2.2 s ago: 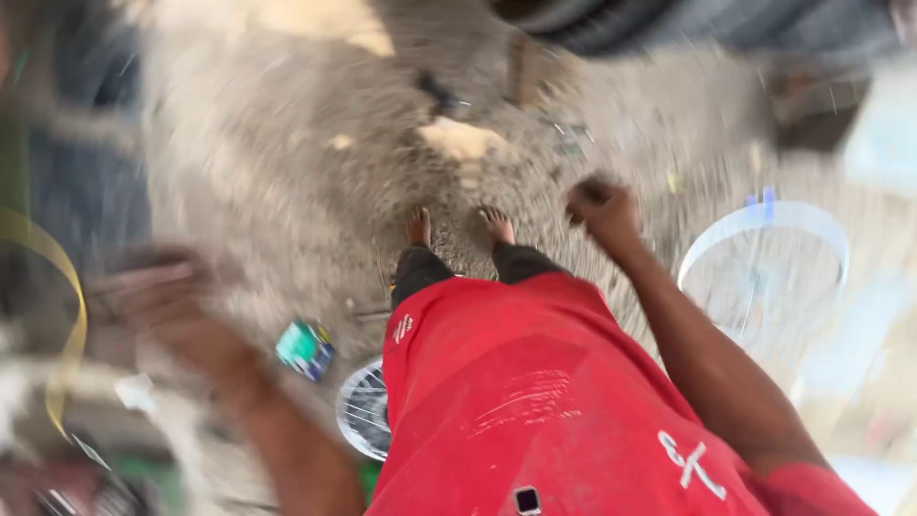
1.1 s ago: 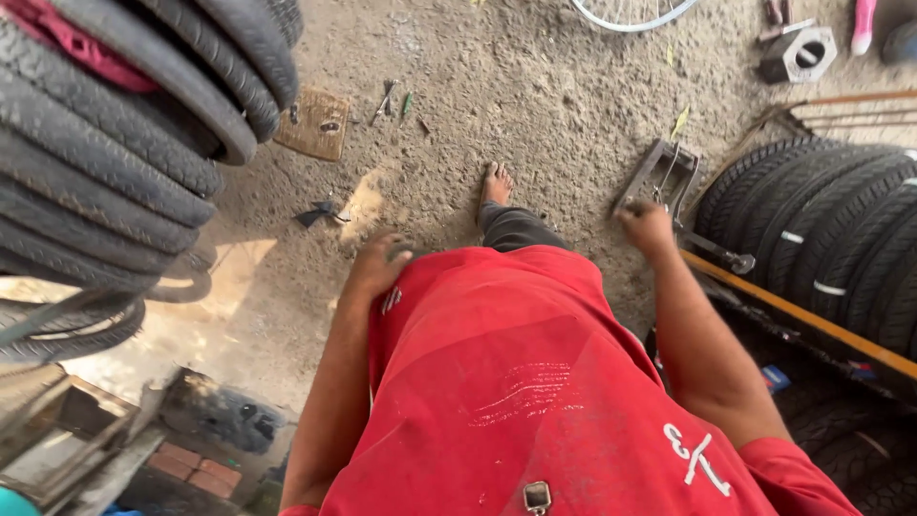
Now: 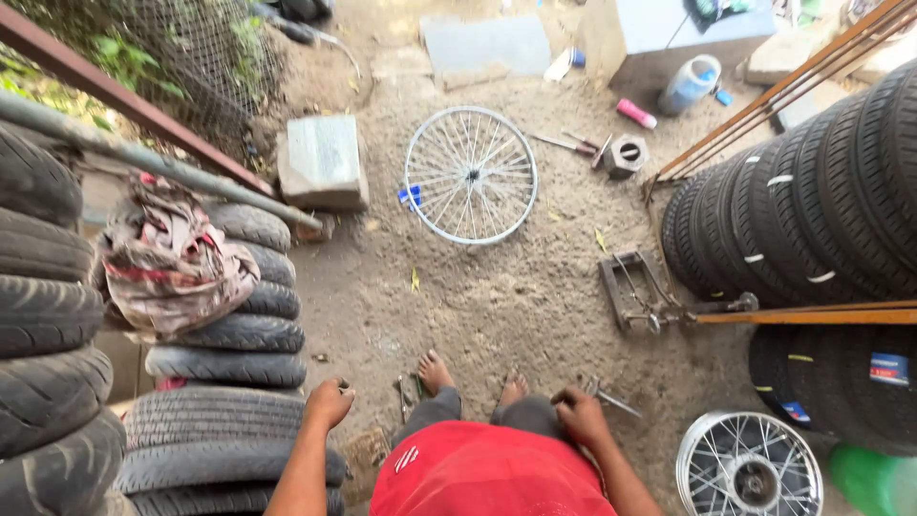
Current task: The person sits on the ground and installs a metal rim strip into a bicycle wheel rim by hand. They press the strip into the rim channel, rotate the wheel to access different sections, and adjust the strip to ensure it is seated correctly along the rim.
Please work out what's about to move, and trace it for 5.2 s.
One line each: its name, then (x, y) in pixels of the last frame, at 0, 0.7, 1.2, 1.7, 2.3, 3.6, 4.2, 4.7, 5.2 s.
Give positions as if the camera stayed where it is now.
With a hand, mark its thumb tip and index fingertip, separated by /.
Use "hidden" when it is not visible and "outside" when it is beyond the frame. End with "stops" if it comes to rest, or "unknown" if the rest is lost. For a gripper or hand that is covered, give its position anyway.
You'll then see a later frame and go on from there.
low wooden stool with metal legs: (365, 453) (365, 453) (365, 453) hidden hidden hidden hidden (439, 332) (430, 318)
right hand: (549, 392)/(542, 384) (638, 398)/(632, 395) (626, 435)/(621, 431) (559, 375)/(555, 369) (557, 503)/(558, 508) (486, 390)/(480, 392) unknown

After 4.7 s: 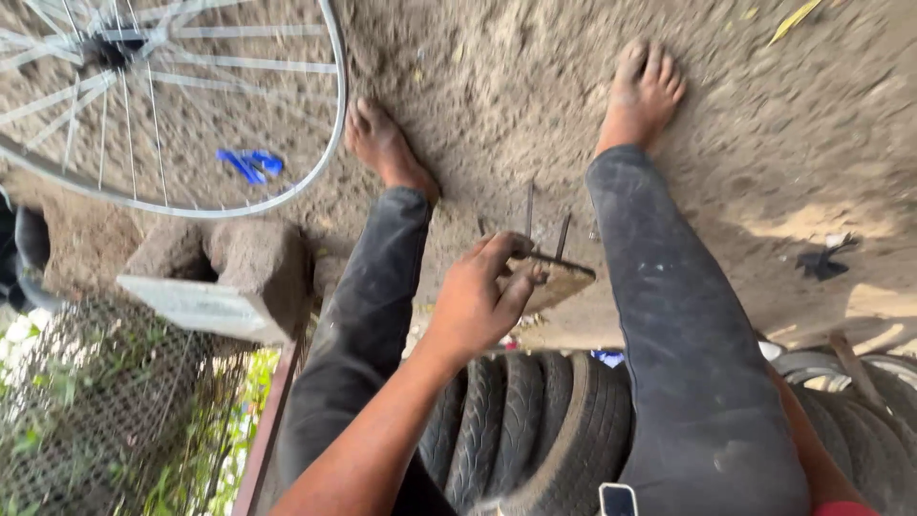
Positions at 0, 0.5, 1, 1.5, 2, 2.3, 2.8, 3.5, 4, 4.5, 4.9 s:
silver spoked bicycle wheel: (115, 50) (115, 50) (115, 50) (115, 50) (115, 50) (115, 50) (115, 50) (115, 50) (115, 50) (48, 82) outside
small metal ring spoke wrench: hidden hidden hidden hidden hidden hidden hidden (738, 329) (641, 281) (653, 290) (664, 297)
low wooden stool with metal legs: (547, 278) (505, 289) stops
left hand: (538, 268)/(529, 239) (448, 226)/(430, 171) (465, 279)/(466, 222) (264, 324)/(233, 288) (226, 340)/(201, 320) (230, 332)/(229, 323) (325, 345)/(291, 318) (179, 326)/(209, 318) (229, 185)/(246, 173) outside (192, 276)/(189, 263)
right hand: (638, 0)/outside outside (756, 79)/(755, 85) outside (760, 232)/(802, 243) (717, 267)/(762, 274) (696, 291)/(734, 298) (681, 305)/(709, 306) (598, 264)/(623, 269) (575, 267)/(598, 270) (583, 257)/(610, 255)

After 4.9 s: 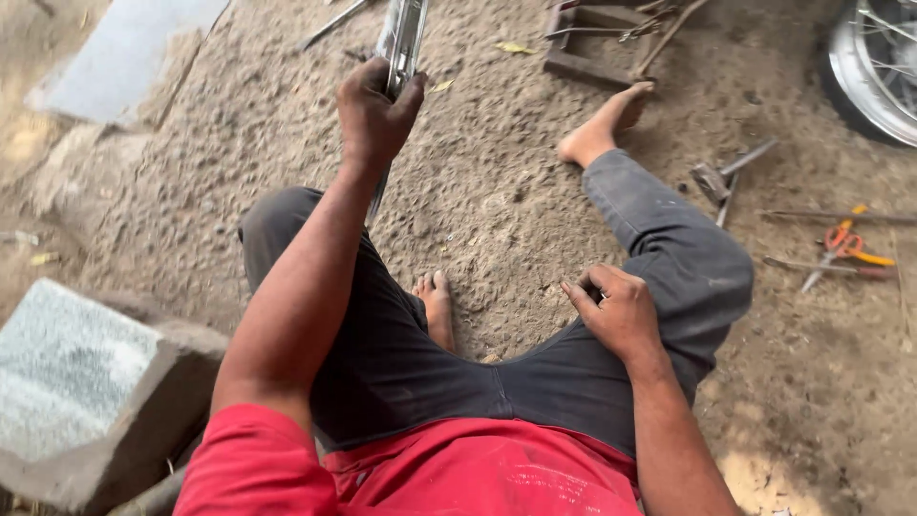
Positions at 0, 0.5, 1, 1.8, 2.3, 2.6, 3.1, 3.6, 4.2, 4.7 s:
silver spoked bicycle wheel: (401, 50) (491, 134) (500, 143) (452, 183) (448, 170) (443, 165) (443, 171) (436, 168) stops
small metal ring spoke wrench: (634, 275) (646, 264) (572, 254) (538, 115) (500, 144) (498, 146) (494, 152) (471, 167) stops
left hand: (426, 64)/(402, 84) (474, 92)/(465, 94) (492, 168)/(497, 179) (402, 143)/(406, 156) (381, 141)/(389, 153) stops
right hand: (568, 285)/(588, 288) (623, 273)/(626, 253) (554, 255)/(556, 238) (527, 134)/(537, 89) (490, 161)/(504, 124) (490, 166)/(503, 129) (486, 172)/(498, 134) (463, 186)/(476, 152) stops

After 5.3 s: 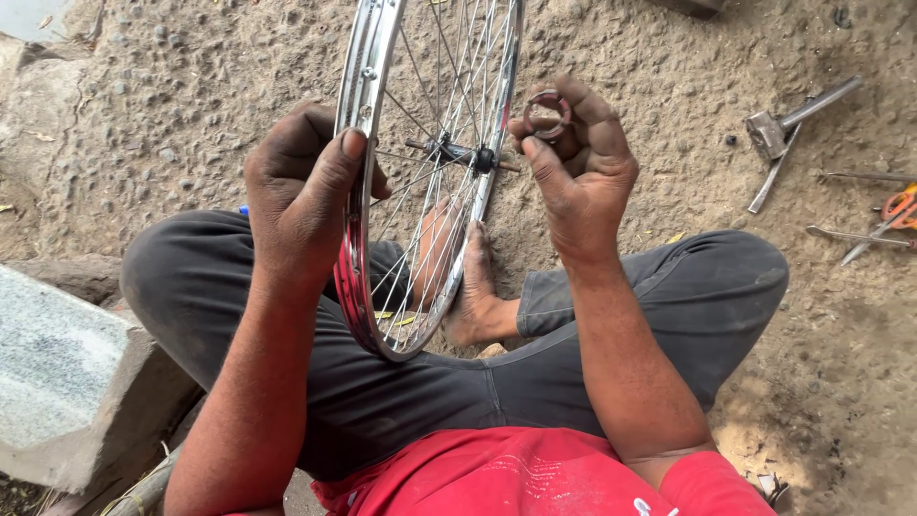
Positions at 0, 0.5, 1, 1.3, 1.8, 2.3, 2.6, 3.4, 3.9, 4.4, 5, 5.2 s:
silver spoked bicycle wheel: (444, 152) (445, 150) (445, 152) (444, 152) (444, 153) (439, 152) (430, 128) (440, 136) (446, 145) (451, 148) (460, 148) (464, 147)
small metal ring spoke wrench: (546, 115) (568, 110) (571, 109) (571, 115) (567, 105) (510, 130) (410, 154) hidden hidden (449, 161) (434, 178) (434, 182)
left hand: (355, 137)/(362, 145) (354, 139)/(364, 141) (355, 138)/(365, 144) (353, 138)/(364, 140) (353, 138)/(363, 139) (341, 124)/(366, 126) (357, 130)/(363, 106) (394, 140)/(380, 105) (404, 143)/(397, 114) (409, 174)/(393, 138) (402, 192)/(405, 216) (397, 198)/(377, 179)
right hand: (528, 143)/(561, 83) (543, 134)/(579, 80) (551, 124)/(582, 85) (595, 110)/(575, 103) (571, 130)/(585, 76) (503, 150)/(519, 113) (410, 179)/(413, 142) (426, 149)/(404, 126) (415, 157)/(439, 157) (427, 165)/(444, 153) (440, 197)/(442, 183) (420, 179)/(410, 163)

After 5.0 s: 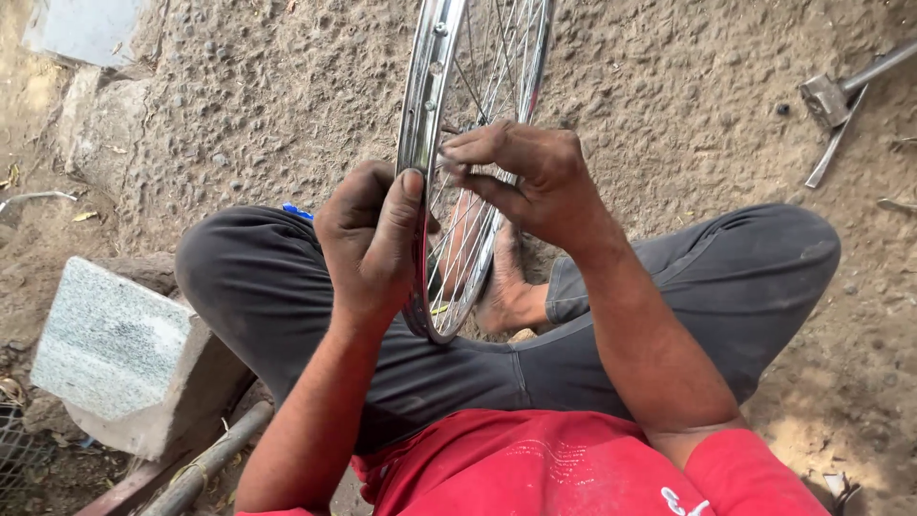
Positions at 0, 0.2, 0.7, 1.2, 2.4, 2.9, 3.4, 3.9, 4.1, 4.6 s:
small metal ring spoke wrench: (450, 162) (449, 166) (448, 177) (428, 189) (425, 175) (413, 180) (444, 184) (462, 191) (469, 194) (460, 191)
left hand: (415, 175)/(420, 199) (410, 181)/(392, 165) (410, 185)/(401, 173) (394, 192)/(368, 176) (389, 204)/(375, 177) (381, 198)/(367, 178) (418, 207)/(402, 182) (436, 210)/(405, 171) (435, 213)/(405, 175) (428, 209)/(402, 164)
right hand: (457, 181)/(458, 167) (435, 164)/(423, 148) (441, 190)/(434, 158) (408, 205)/(439, 186) (411, 209)/(424, 185) (424, 189)/(425, 167) (436, 216)/(430, 164) (435, 202)/(458, 184) (448, 212)/(461, 187) (452, 212)/(457, 170)

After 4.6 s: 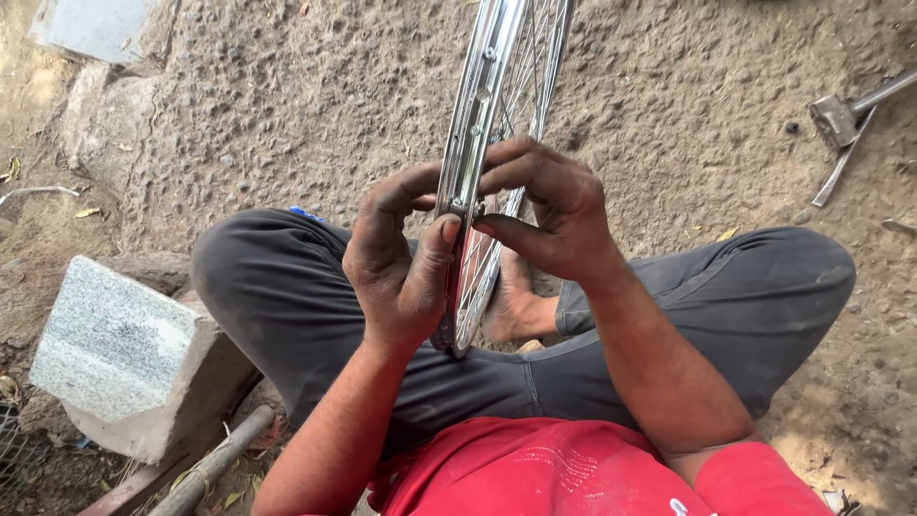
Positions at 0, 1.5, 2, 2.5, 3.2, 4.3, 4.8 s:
silver spoked bicycle wheel: (497, 148) (481, 150) (495, 155) (490, 154) (486, 165) (445, 85) (423, 97)
small metal ring spoke wrench: (483, 206) (461, 186) hidden hidden hidden (535, 96) (543, 108)
left hand: (452, 225)/(426, 178) (415, 187)/(416, 171) (436, 204)/(421, 186) (445, 208)/(425, 186) (451, 209)/(441, 184) (379, 209)/(389, 200) (316, 229)/(329, 218)
right hand: (473, 227)/(481, 186) (469, 192)/(473, 179) (462, 181)/(443, 163) (446, 197)/(472, 195) (454, 213)/(479, 203) (522, 141)/(537, 95) (532, 113)/(538, 94)

